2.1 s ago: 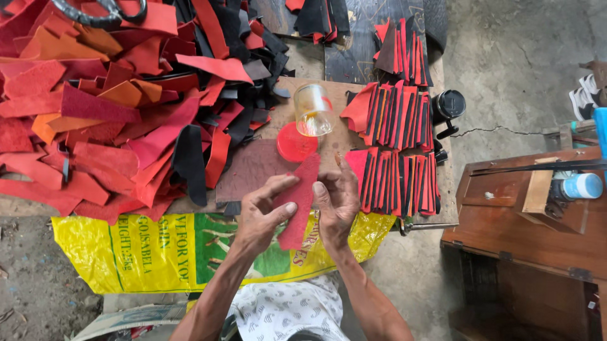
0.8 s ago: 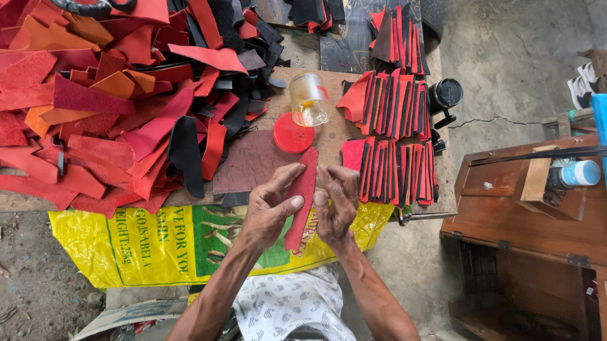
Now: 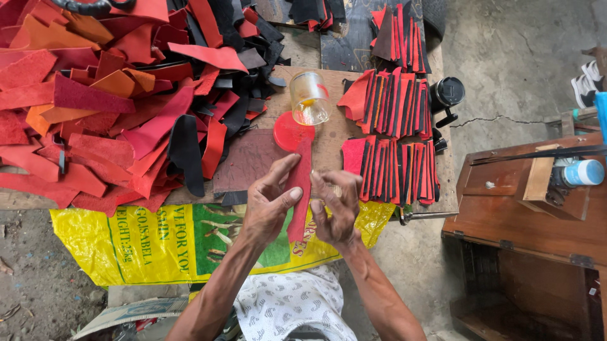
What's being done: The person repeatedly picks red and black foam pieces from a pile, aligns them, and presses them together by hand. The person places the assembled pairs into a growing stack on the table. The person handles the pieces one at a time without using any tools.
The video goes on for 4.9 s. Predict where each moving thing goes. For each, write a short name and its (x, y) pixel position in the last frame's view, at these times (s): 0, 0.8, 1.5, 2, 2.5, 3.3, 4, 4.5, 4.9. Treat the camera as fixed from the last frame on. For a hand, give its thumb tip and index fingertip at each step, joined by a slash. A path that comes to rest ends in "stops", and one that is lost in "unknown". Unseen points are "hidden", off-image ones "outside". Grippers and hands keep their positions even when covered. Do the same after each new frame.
dark red foam piece: (300, 189) (294, 182) (300, 190) (270, 172) (283, 159) (283, 153) (276, 150) (297, 167) (327, 98)
left hand: (301, 197)/(299, 159) (300, 190)/(293, 150) (298, 200)/(301, 160) (274, 191)/(270, 165) (293, 191)/(286, 151) (293, 191)/(282, 142) (290, 187)/(279, 138) (289, 209)/(292, 158) (285, 140)/(299, 105)
right hand: (315, 196)/(316, 170) (314, 203)/(312, 184) (322, 165)/(321, 135) (316, 143)/(306, 113) (305, 187)/(306, 155) (307, 201)/(302, 176) (306, 211)/(297, 187) (310, 184)/(308, 155) (398, 153)/(406, 130)

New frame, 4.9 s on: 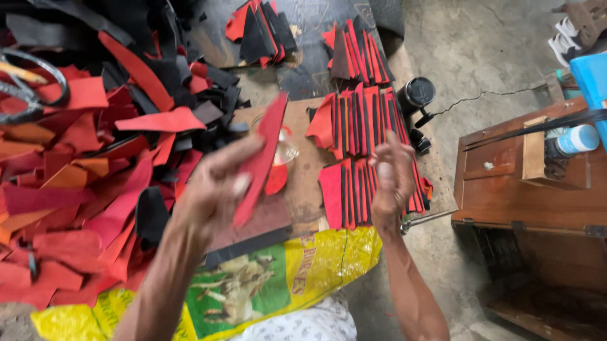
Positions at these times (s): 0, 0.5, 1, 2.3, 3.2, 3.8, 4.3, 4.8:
dark red foam piece: (264, 156) (336, 70) (327, 55) stops
black foam piece: (254, 42) (254, 42) (254, 42) hidden (268, 198) (282, 230) (290, 236) (288, 233)
left hand: (254, 182)/(263, 142) (332, 73)/(330, 53) (318, 60)/(318, 43) (269, 15)/(271, 19) (267, 208)/(263, 177) (287, 235)/(273, 195) (301, 269)/(294, 204) (300, 265)/(292, 201)
right hand: (371, 169)/(374, 145) (367, 220)/(375, 198) (339, 219)/(340, 196) (293, 197)/(277, 165) (312, 199)/(319, 171) (318, 203)/(321, 177) (311, 206)/(311, 180) (314, 211)/(308, 187)

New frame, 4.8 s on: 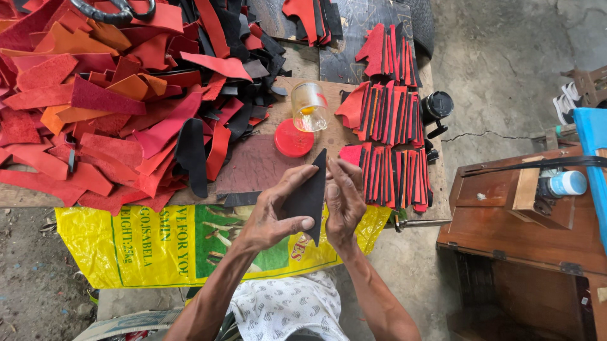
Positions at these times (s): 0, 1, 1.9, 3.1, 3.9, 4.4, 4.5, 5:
black foam piece: (307, 197) (307, 193) (299, 180) (304, 188) (301, 181) (292, 166) (294, 168) (290, 161)
left hand: (314, 227)/(315, 171) (312, 222)/(311, 165) (308, 207)/(301, 151) (311, 216)/(311, 158) (309, 207)/(305, 148) (302, 195)/(293, 137) (303, 197)/(295, 139) (299, 188)/(287, 131)
right hand: (334, 184)/(332, 162) (330, 193)/(327, 167) (326, 208)/(324, 183) (335, 186)/(328, 145) (330, 190)/(324, 148) (321, 215)/(315, 179) (322, 213)/(316, 174) (313, 209)/(313, 182)

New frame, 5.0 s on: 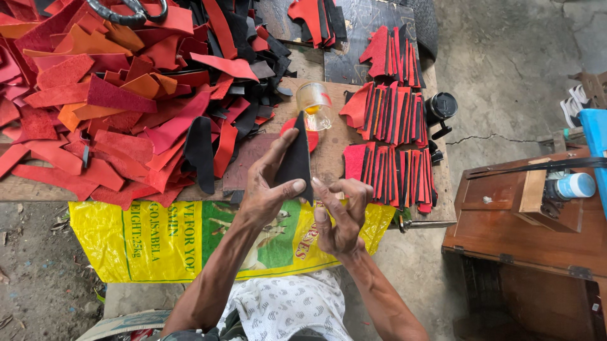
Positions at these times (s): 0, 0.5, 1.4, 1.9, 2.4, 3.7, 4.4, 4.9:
black foam piece: (295, 161) (286, 155) (297, 158) (288, 152) (293, 156) (380, 57) (372, 55) (372, 55)
left hand: (304, 187)/(292, 132) (295, 176)/(281, 126) (308, 184)/(291, 130) (301, 176)/(282, 125) (295, 180)/(284, 130) (367, 77)/(366, 59) (303, 37)/(292, 33) (308, 46)/(294, 35)
right hand: (317, 208)/(317, 181) (322, 213)/(319, 189) (326, 197)/(315, 163) (320, 202)/(311, 171) (328, 197)/(311, 167) (374, 198)/(376, 176) (316, 199)/(308, 172) (303, 183)/(300, 146)

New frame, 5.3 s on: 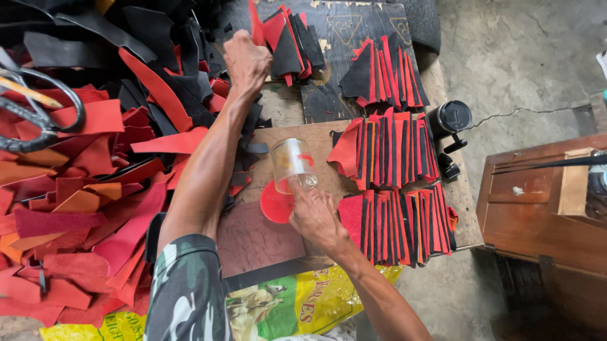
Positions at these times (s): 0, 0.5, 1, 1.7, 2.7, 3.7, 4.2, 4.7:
bright red foam piece: (256, 26) (225, 160) (275, 295) (278, 305) (276, 296) (259, 258) (258, 247) (270, 247)
left hand: (253, 46)/(251, 47) (224, 130)/(212, 108) (294, 261)/(289, 206) (296, 268)/(291, 209) (295, 266)/(283, 198) (285, 252)/(269, 190) (276, 240)/(259, 187) (281, 242)/(266, 190)
right hand: (300, 207)/(292, 175) (324, 212)/(308, 190) (310, 231)/(310, 205) (315, 249)/(309, 222) (311, 267)/(305, 228) (297, 286)/(304, 259) (310, 291)/(310, 273) (307, 301)/(296, 249)

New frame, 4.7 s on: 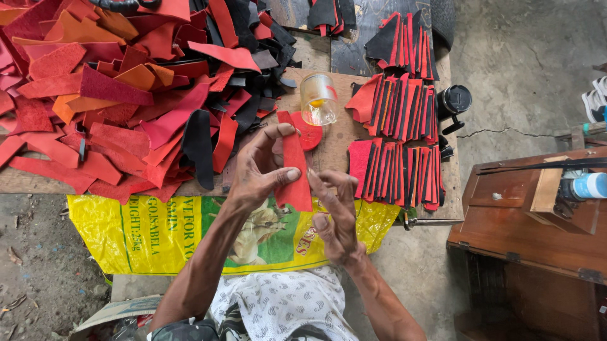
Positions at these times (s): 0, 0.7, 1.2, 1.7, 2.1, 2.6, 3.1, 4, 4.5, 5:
bright red foam piece: (293, 166) (300, 183) (302, 186) (297, 150) (369, 40) (382, 60) (381, 53) stops
black foam piece: (322, 12) (322, 12) (322, 12) (322, 12) (322, 12) (322, 12) (327, 15) (332, 19) (332, 29) (315, 20)
left hand: (297, 173)/(290, 129) (301, 188)/(304, 138) (305, 191)/(308, 141) (295, 153)/(311, 121) (364, 49)/(372, 29) (368, 67)/(378, 52) (316, 32)/(306, 8) (321, 31)/(321, 19) (323, 34)/(314, 25) (309, 14)/(303, 16)
right hand: (318, 219)/(312, 178) (325, 195)/(315, 161) (328, 197)/(317, 164) (387, 172)/(384, 142) (368, 194)/(367, 171) (359, 196)/(357, 175) (324, 194)/(320, 172) (316, 179)/(313, 161) (320, 177)/(313, 157) (324, 161)/(319, 132)

